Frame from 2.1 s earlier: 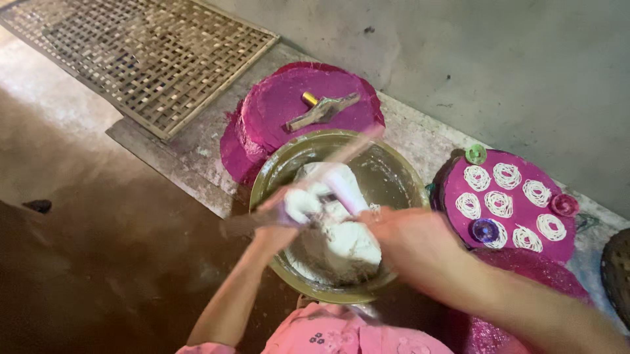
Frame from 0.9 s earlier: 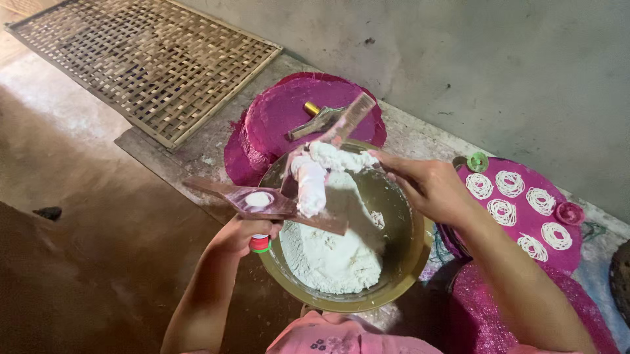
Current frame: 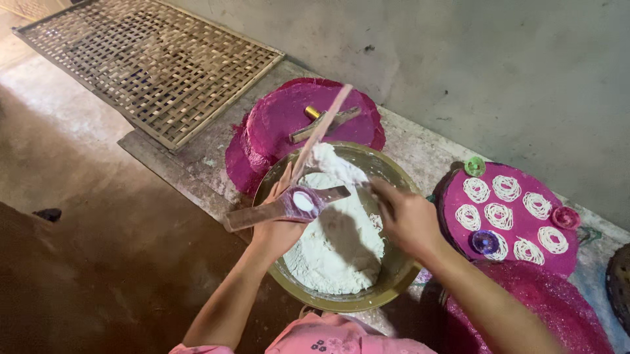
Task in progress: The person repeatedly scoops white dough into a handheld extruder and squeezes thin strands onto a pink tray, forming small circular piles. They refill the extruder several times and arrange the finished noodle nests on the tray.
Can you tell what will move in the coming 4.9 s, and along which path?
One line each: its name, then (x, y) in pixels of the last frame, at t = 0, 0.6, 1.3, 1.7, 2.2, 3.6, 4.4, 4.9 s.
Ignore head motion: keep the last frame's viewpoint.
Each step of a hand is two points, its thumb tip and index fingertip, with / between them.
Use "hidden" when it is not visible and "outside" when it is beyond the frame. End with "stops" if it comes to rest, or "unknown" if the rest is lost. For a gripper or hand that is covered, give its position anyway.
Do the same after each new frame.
wooden extruder barrel with handles: (298, 205) (234, 199) (392, 296) (478, 340) outside outside outside (533, 325)
wooden extruder plunger with handles: (313, 146) (244, 144) (483, 346) outside outside outside outside (563, 319)
flat wooden dough spatula: (362, 183) (358, 189) (326, 228) stops
left hand: (313, 212)/(285, 163) (263, 201)/(260, 191) (411, 343)/(412, 305) outside (530, 315)/(575, 299) (497, 289)/(515, 313) (486, 247)/(530, 262) (482, 225)/(499, 245)
right hand: (373, 197)/(369, 178) (373, 205)/(366, 191) outside/(481, 334) outside outside outside outside (590, 351)/outside

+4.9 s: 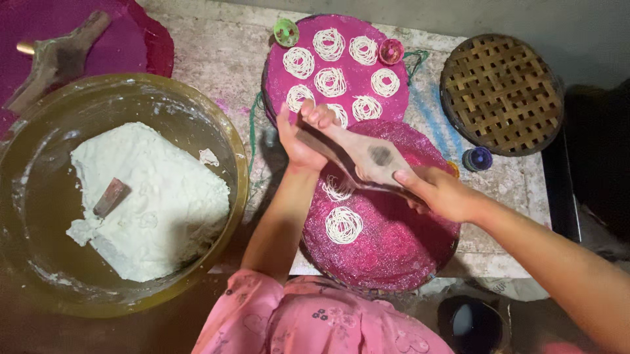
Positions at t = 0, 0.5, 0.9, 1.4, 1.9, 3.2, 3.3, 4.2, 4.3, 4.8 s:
wooden extruder barrel with handles: (354, 176) (352, 167) (353, 162) (360, 172) (364, 152) (397, 121) (398, 129) (379, 187) (371, 191) (387, 184)
wooden extruder plunger with handles: (374, 157) (373, 148) (370, 148) (385, 158) (382, 136) (416, 115) (419, 125) (395, 175) (388, 178) (408, 175)
left hand: (280, 100)/(301, 114) (282, 91)/(306, 102) (320, 127)/(349, 145) (307, 119)/(333, 108) (305, 70)/(324, 90) (363, 127)/(355, 109) (362, 134)/(352, 115) (315, 118)/(334, 140) (310, 121)/(328, 141) (354, 133)/(378, 145)
right hand: (399, 174)/(406, 200) (402, 164)/(402, 185) (398, 165)/(392, 178) (411, 176)/(408, 206) (405, 149)/(411, 181) (431, 134)/(431, 157) (436, 144)/(435, 167) (422, 189)/(420, 192) (416, 196)/(411, 203) (438, 194)/(436, 204)

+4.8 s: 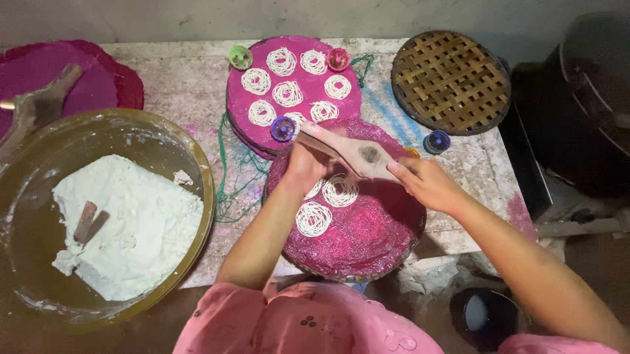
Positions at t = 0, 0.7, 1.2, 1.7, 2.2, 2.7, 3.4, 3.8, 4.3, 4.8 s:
wooden extruder barrel with handles: (348, 167) (393, 157) (431, 189) (354, 183) (151, 325) (39, 266) outside outside outside (5, 228)
wooden extruder plunger with handles: (364, 155) (413, 155) (451, 191) (378, 185) (177, 303) (92, 209) outside outside outside outside
flat wooden dough spatula: (86, 222) (86, 222) (86, 222) (86, 222) (86, 222) (86, 222) (92, 184) (82, 202) (78, 203) (65, 206)
left hand: (309, 126)/(333, 133) (325, 184)/(338, 161) (322, 186)/(329, 174) (303, 197)/(310, 166) (173, 295)/(180, 288) (54, 287)/(83, 261) (21, 252)/outside (23, 239)/outside (18, 225)/outside (21, 211)/outside
right hand: (392, 166)/(396, 178) (433, 183)/(409, 198) (460, 221)/(430, 225) (389, 216)/(384, 218) (193, 293)/(212, 260) (125, 168)/(101, 164) (56, 185)/(13, 197) (64, 190)/(28, 203) (51, 198)/outside (11, 207)/outside

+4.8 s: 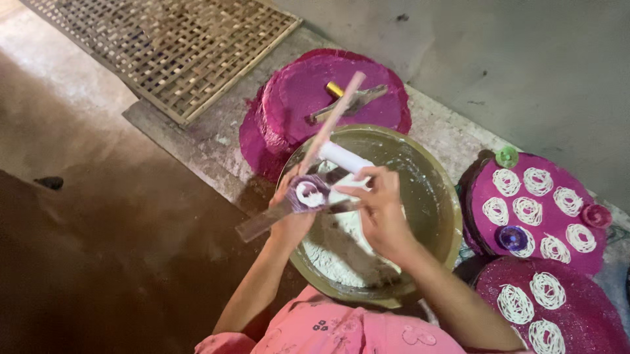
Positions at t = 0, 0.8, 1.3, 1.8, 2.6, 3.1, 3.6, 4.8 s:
wooden extruder barrel with handles: (307, 195) (294, 189) (316, 203) (342, 226) (324, 191) (337, 220) (331, 215) (410, 269)
wooden extruder plunger with handles: (323, 146) (305, 140) (348, 153) (390, 196) (348, 135) (385, 185) (378, 176) (565, 298)
flat wooden dough spatula: (345, 206) (371, 214) (386, 219) (369, 242) (370, 219) hidden hidden hidden
left hand: (323, 190)/(303, 164) (311, 188)/(298, 165) (336, 207)/(325, 174) (358, 234)/(357, 214) (336, 193)/(329, 165) (355, 227)/(355, 197) (340, 219)/(348, 191) (431, 305)/(438, 267)
right hand: (359, 205)/(336, 191) (333, 227)/(335, 226) (412, 230)/(398, 223) (394, 252)/(385, 239) (380, 232)/(373, 211) (379, 245)/(371, 229) (374, 238)/(368, 226) (549, 312)/(581, 246)

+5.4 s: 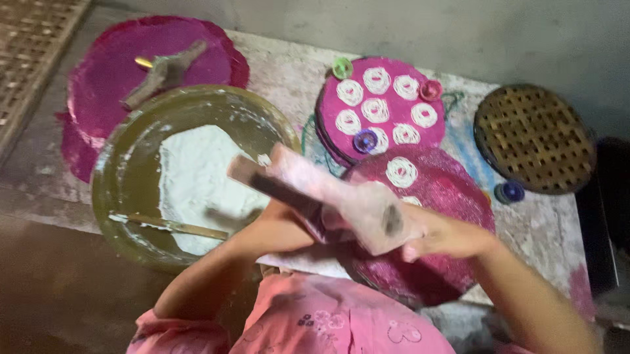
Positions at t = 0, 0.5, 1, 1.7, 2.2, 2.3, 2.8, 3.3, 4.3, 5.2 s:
wooden extruder barrel with handles: (320, 216) (484, 207) (406, 242) (391, 241) (397, 239) (404, 233) (399, 225) (412, 275) (439, 278) (461, 264)
wooden extruder plunger with handles: (372, 214) (532, 234) (453, 232) (417, 234) (426, 232) (433, 227) (428, 222) (450, 269) (465, 275) (490, 266)
left hand: (344, 233)/(349, 205) (334, 232)/(329, 207) (349, 164)/(387, 149) (347, 165)/(356, 172) (352, 158)/(364, 168) (360, 155)/(371, 165) (371, 200)/(384, 215) (359, 192)/(409, 187) (398, 186)/(412, 205) (411, 239)/(420, 218)
right hand: (400, 265)/(358, 204) (497, 282)/(496, 252) (488, 271)/(431, 263) (446, 257)/(437, 296) (452, 255)/(450, 298) (459, 253)/(459, 289) (453, 243)/(446, 265) (480, 295)/(443, 300) (487, 301)/(484, 336) (511, 300)/(484, 309)

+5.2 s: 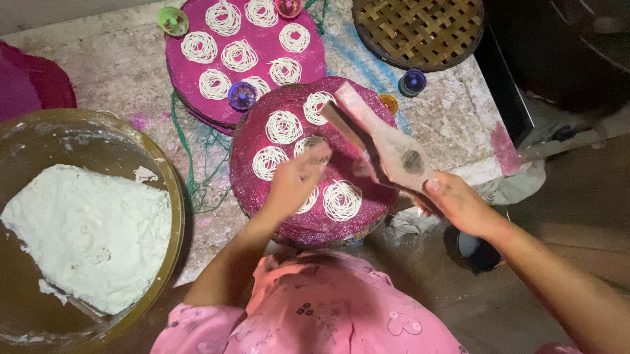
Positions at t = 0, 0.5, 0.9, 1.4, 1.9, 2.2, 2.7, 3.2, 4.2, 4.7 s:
wooden extruder barrel with handles: hidden (342, 137) (348, 122) (374, 111) (444, 59) (392, 94) (383, 55) (387, 48) (490, 93) (417, 132)
wooden extruder plunger with handles: hidden (362, 124) (366, 108) (393, 98) (466, 52) (412, 77) (398, 39) (400, 30) (510, 87) (401, 129)
left hand: (324, 169)/(327, 143) (271, 77)/(297, 96) (269, 65)/(296, 87) (300, 72)/(332, 75) (341, 139)/(335, 107) (311, 56)/(332, 47) (293, 31)/(312, 53) (296, 30)/(315, 45) (305, 111)/(307, 77) outside/(278, 346)
right hand: (427, 182)/(413, 200) (394, 147)/(399, 174) (392, 134)/(395, 156) (402, 130)/(410, 150) (419, 124)/(417, 138) (413, 121)/(411, 149) (399, 93)/(410, 118) (404, 81)/(412, 100) (444, 140)/(451, 147) (420, 167)/(435, 161)

